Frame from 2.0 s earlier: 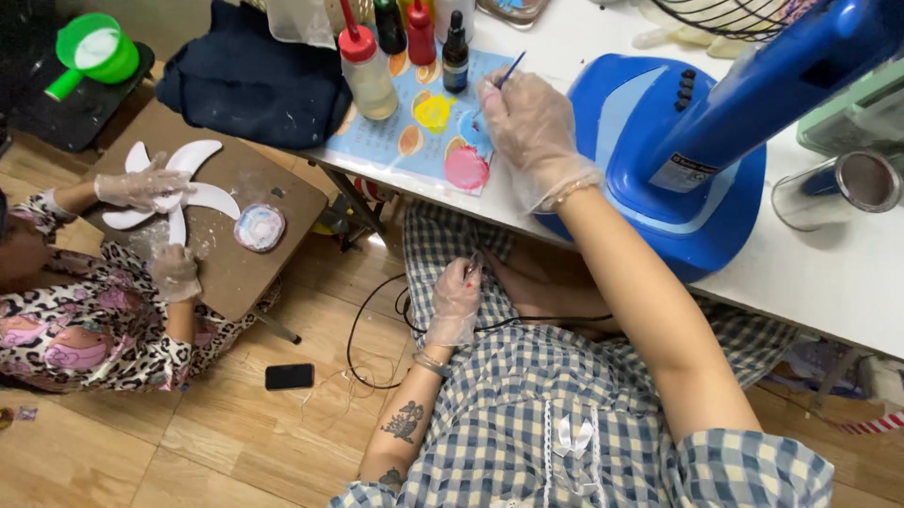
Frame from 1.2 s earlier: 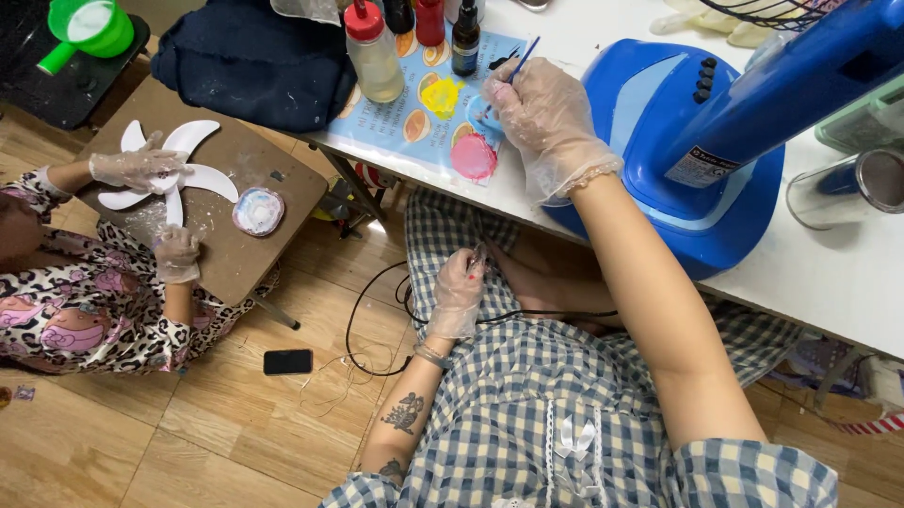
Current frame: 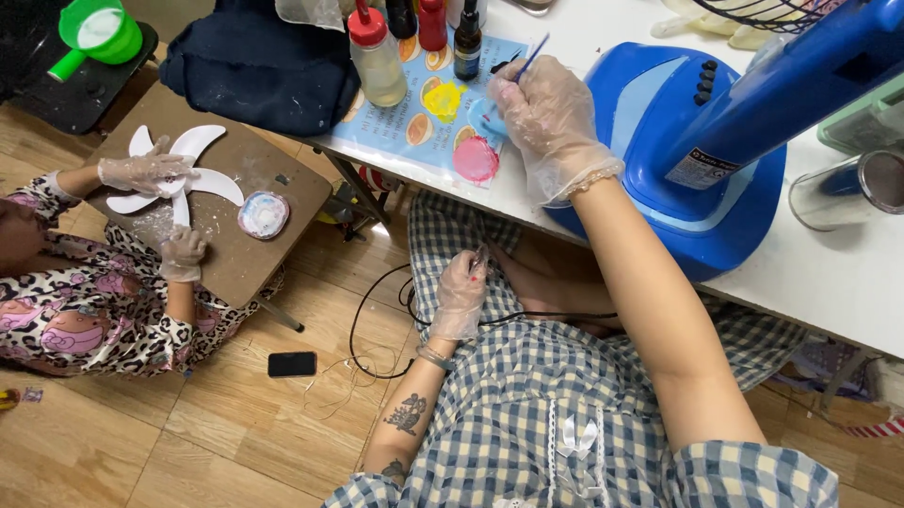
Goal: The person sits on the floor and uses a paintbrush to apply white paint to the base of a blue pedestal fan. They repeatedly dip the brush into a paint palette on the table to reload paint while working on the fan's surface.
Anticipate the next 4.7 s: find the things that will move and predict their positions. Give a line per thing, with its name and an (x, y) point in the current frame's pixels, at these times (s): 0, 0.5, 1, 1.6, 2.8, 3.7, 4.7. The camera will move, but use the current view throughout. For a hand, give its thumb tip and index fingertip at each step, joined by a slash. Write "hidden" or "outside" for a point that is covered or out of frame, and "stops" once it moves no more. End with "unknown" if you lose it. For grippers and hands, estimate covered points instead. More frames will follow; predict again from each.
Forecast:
thin blue paintbrush: (518, 78) (516, 80) (518, 78) (522, 76) (695, 209) (756, 228) (766, 229)
right hand: (504, 92)/(498, 93) (504, 91)/(498, 96) (507, 93)/(507, 102) (512, 90)/(508, 91) (645, 192)/(631, 201) (723, 215)/(706, 218) (734, 216)/(717, 221)

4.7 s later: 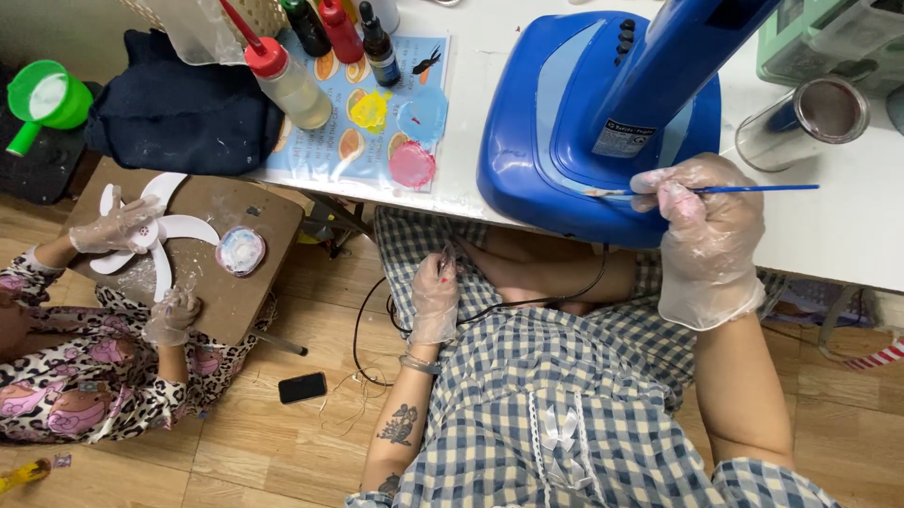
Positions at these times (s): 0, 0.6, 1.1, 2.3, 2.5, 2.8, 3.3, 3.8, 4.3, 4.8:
thin blue paintbrush: (701, 190) (769, 192) (769, 193) (903, 140) (758, 263) (443, 119) (460, 66) (458, 64) (446, 80) (454, 67)
blue pedestal fan: (617, 116) (617, 116) (617, 116) (627, 115) (627, 113) (650, 111) (655, 108) stops
left hand: (445, 263)/(445, 265) (446, 262)/(445, 263) (448, 261)/(446, 266) (579, 236)/(502, 168) (582, 240)/(513, 174) (586, 257)/(530, 208) (576, 256)/(547, 193) (569, 244)/(545, 196) stops
right hand: (666, 182)/(654, 189) (736, 184)/(718, 190) (736, 181)/(720, 189) outside/(903, 170) (708, 266)/(688, 229) (420, 114)/(444, 140) (449, 76)/(455, 85) (440, 68)/(446, 75) (433, 83)/(448, 102) (443, 78)/(448, 86)

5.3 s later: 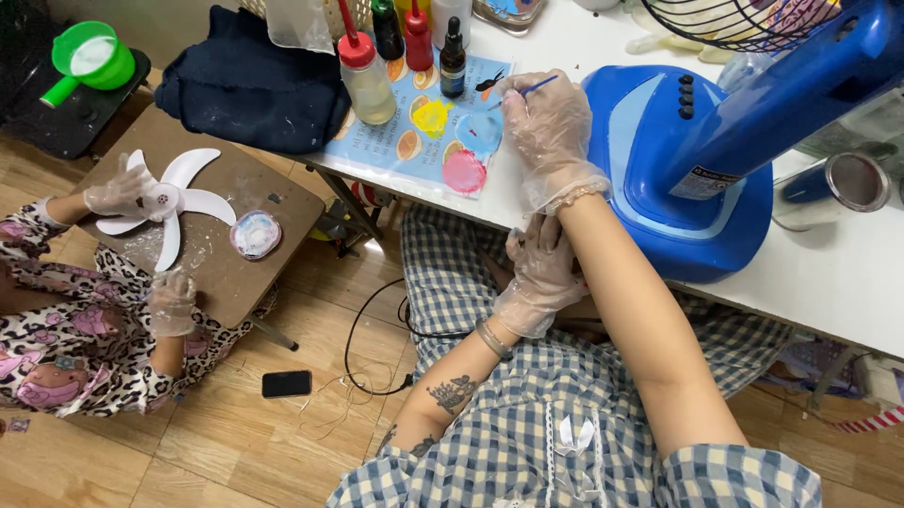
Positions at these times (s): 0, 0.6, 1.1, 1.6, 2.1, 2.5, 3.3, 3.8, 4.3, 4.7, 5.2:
thin blue paintbrush: (525, 92) (515, 96) (546, 129) (721, 205) (707, 215) (708, 222) (710, 219) (711, 216) (714, 221) (741, 230) (739, 229)
left hand: (596, 267)/(572, 217) (595, 266)/(571, 217) (599, 281)/(565, 226) (610, 267)/(582, 212) (610, 267)/(582, 210) (609, 268)/(580, 210) (610, 269)/(579, 214) (610, 270)/(576, 215) stops
right hand: (515, 99)/(498, 94) (509, 101)/(511, 117) (519, 128)/(506, 118) (691, 185)/(675, 187) (678, 197)/(661, 191) (684, 205)/(662, 203) (683, 199)/(667, 194) (682, 199)/(663, 196) (687, 206)/(667, 208) (711, 214)/(686, 218) (709, 214)/(688, 220)

